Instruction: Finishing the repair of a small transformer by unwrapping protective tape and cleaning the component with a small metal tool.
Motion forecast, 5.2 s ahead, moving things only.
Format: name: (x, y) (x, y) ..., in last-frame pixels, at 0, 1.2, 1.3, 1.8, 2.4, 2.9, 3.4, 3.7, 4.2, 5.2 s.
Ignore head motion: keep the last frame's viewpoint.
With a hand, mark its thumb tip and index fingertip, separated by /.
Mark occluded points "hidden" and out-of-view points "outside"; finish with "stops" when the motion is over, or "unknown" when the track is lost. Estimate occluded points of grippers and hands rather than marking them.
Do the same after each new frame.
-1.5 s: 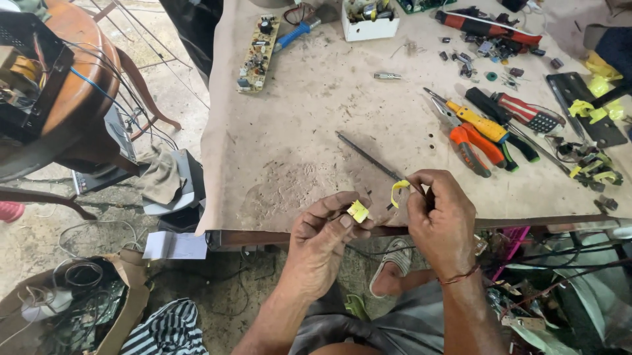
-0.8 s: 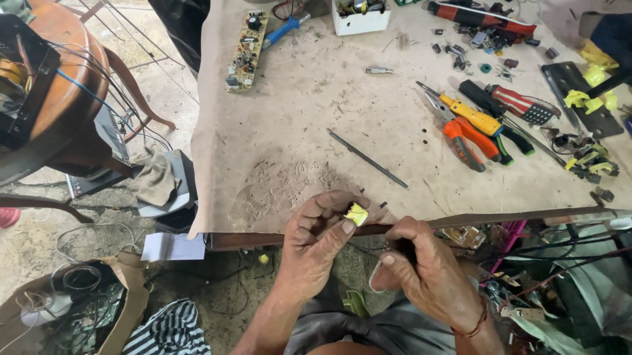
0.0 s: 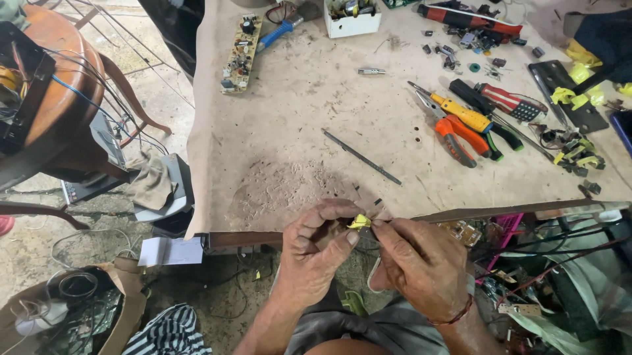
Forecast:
small yellow transformer: (359, 223) (362, 232) (363, 232) (366, 232) (367, 234) (368, 232) (360, 231) (359, 231) (377, 236) (367, 216)
left hand: (355, 233)/(358, 217) (358, 238)/(362, 226) (359, 239)/(362, 227) (365, 244)/(362, 225) (355, 240)/(368, 226) (355, 234)/(370, 228) (349, 232)/(364, 223) (356, 233)/(366, 221) (373, 240)/(383, 230) (378, 228)/(368, 215)
right hand: (389, 239)/(377, 223) (377, 260)/(376, 226) (379, 261)/(375, 228) (381, 257)/(378, 227) (399, 248)/(383, 227) (376, 256)/(382, 219) (369, 246)/(371, 223) (379, 236)/(378, 222) (397, 229)/(406, 222) (390, 236)/(410, 223)

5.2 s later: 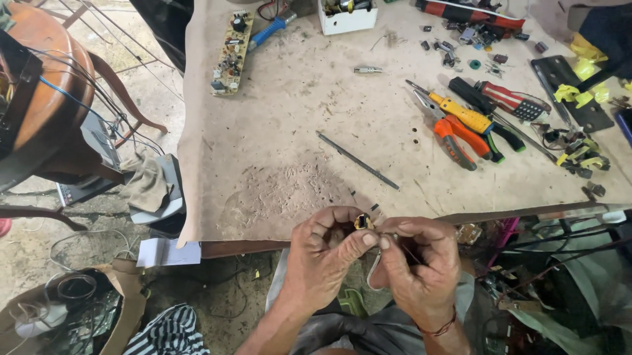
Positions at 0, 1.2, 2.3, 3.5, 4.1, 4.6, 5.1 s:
small yellow transformer: (362, 223) (372, 231) (378, 228) (367, 240) (357, 231) (366, 239) (366, 240)
flat metal cutter blade: (407, 250) hidden (421, 261) (430, 214) (390, 251) (410, 255) (412, 254)
yellow tape strip: hidden (382, 240) (405, 245) (398, 198) (366, 158) stops
left hand: (373, 237)/(364, 221) (373, 241)/(382, 223) (386, 235)/(372, 237) (378, 258)/(375, 232) (360, 248)/(353, 225) (373, 256)/(365, 233) (367, 255)/(373, 229)
right hand: (386, 243)/(406, 230) (377, 256)/(390, 213) (398, 244)/(405, 238) (404, 204)/(413, 191) (370, 248)/(370, 229) (391, 238)/(391, 225) (379, 248)/(381, 223)

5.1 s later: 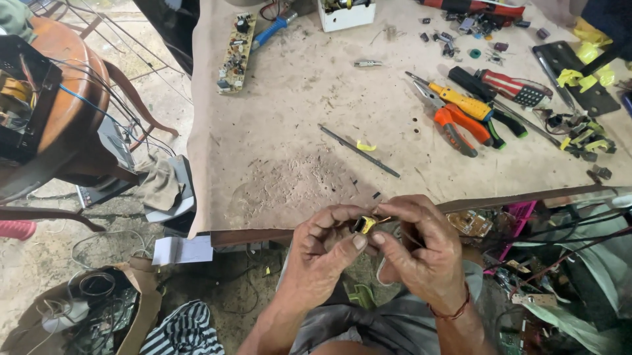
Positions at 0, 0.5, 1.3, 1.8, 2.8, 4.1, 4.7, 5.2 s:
small yellow transformer: (364, 225) (362, 223) (365, 214) (358, 216) (346, 202) (329, 192) (342, 207) (361, 209)
flat metal cutter blade: (411, 238) hidden hidden hidden (461, 244) (526, 256) (383, 228) (413, 231)
thin copper wire: (384, 220) (384, 221) (384, 224) (388, 220) (396, 221) (386, 224) (384, 212) (381, 201)
left hand: (365, 239)/(371, 215) (369, 236)/(363, 221) (366, 222)/(373, 205) (364, 222)/(369, 215) (342, 210)/(337, 197) (330, 201)/(324, 194) (341, 215)/(339, 204) (356, 218)/(353, 207)
right hand: (379, 233)/(380, 209) (390, 226)/(392, 219) (398, 225)/(406, 225) (409, 220)/(419, 218) (435, 235)/(446, 229) (475, 236)/(487, 233) (364, 230)/(364, 207) (391, 225)/(391, 208)

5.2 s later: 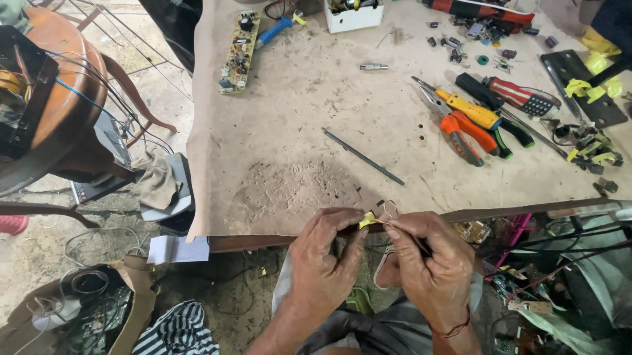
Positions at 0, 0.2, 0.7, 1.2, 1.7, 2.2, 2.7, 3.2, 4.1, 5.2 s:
small yellow transformer: (367, 220) (380, 233) (354, 227) (368, 229) (383, 248) (358, 221) (352, 227) (357, 232) (373, 255) (353, 240)
flat metal cutter blade: (419, 244) (436, 241) (454, 248) (452, 253) (492, 227) (442, 236) (403, 242) (394, 250) (422, 258) (442, 254)
thin copper wire: (387, 212) (400, 212) (390, 229) (385, 226) (414, 229) (405, 228) (375, 219) (375, 219) (388, 247) (404, 238)
left hand: (361, 229)/(359, 218) (373, 239)/(376, 222) (340, 227)/(354, 210) (368, 238)/(361, 228) (382, 257)/(384, 240) (348, 225)/(361, 205) (342, 229)/(356, 215) (347, 237)/(363, 215) (376, 272)/(374, 237) (352, 250)/(357, 227)
right hand: (397, 236)/(397, 219) (409, 227)/(410, 221) (421, 236)/(422, 226) (415, 243)/(413, 231) (456, 212)/(457, 208) (430, 238)/(431, 232) (381, 235)/(382, 225) (375, 247)/(374, 235) (394, 255)/(398, 248) (414, 247)/(420, 238)

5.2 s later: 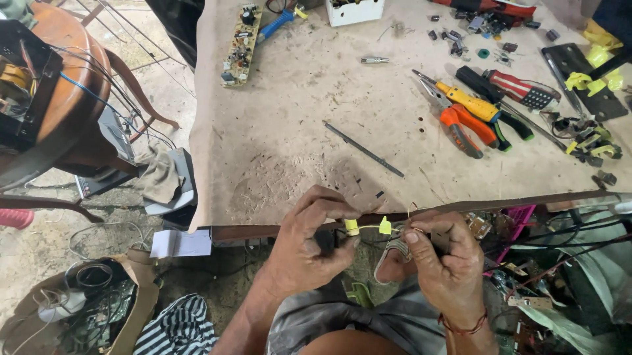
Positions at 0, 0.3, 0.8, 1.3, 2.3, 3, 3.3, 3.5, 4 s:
small yellow transformer: (352, 227) (344, 216) (334, 210) (333, 203) (335, 205) (308, 178) stops
flat metal cutter blade: (440, 243) (443, 241) (436, 237) (445, 247) (460, 238) (464, 241) (429, 254) (437, 257) (455, 247)
thin copper wire: (403, 227) (404, 225) (394, 223) (401, 227) (401, 220) (401, 205) (395, 227) (402, 226) (392, 221)
left hand: (351, 237)/(356, 214) (337, 221)/(354, 201) (335, 219)/(340, 198) (326, 209)/(336, 189) (337, 216)/(341, 196) (307, 185)/(312, 160) (372, 226)/(379, 200) (380, 231)/(387, 229) (365, 231)/(364, 228)
right hand: (412, 236)/(419, 227) (417, 234)/(423, 229) (412, 229)/(414, 222) (419, 239)/(424, 230) (433, 232)/(438, 225) (434, 235)/(438, 226) (406, 251)/(410, 239) (410, 250)/(417, 243) (425, 243)/(429, 236)

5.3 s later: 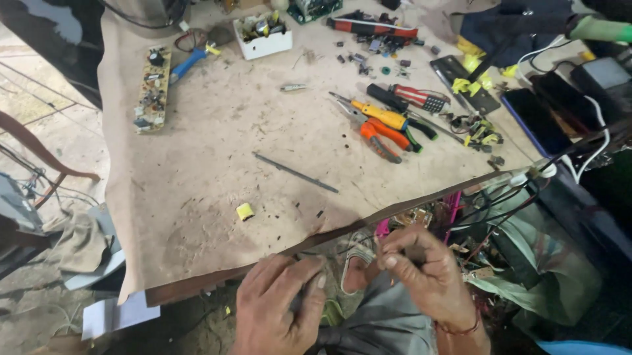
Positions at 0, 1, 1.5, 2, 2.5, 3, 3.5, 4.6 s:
flat metal cutter blade: (415, 254) hidden hidden hidden hidden (357, 176) stops
thin copper wire: (383, 258) (354, 240) (354, 241) (357, 231) (354, 250) (299, 234) (296, 223) (343, 254)
left hand: (321, 282)/(322, 261) (353, 240)/(369, 240) (344, 253)/(355, 228) (353, 250)/(361, 227) (354, 263)/(363, 249) (297, 241)/(317, 238) (293, 226)/(317, 226) (329, 252)/(331, 261)
right hand: (388, 257)/(389, 255) (360, 245)/(359, 241) (361, 235)/(358, 228) (357, 234)/(352, 225) (354, 252)/(347, 248) (355, 181)/(359, 152) (311, 272)/(301, 269) (380, 247)/(373, 226)

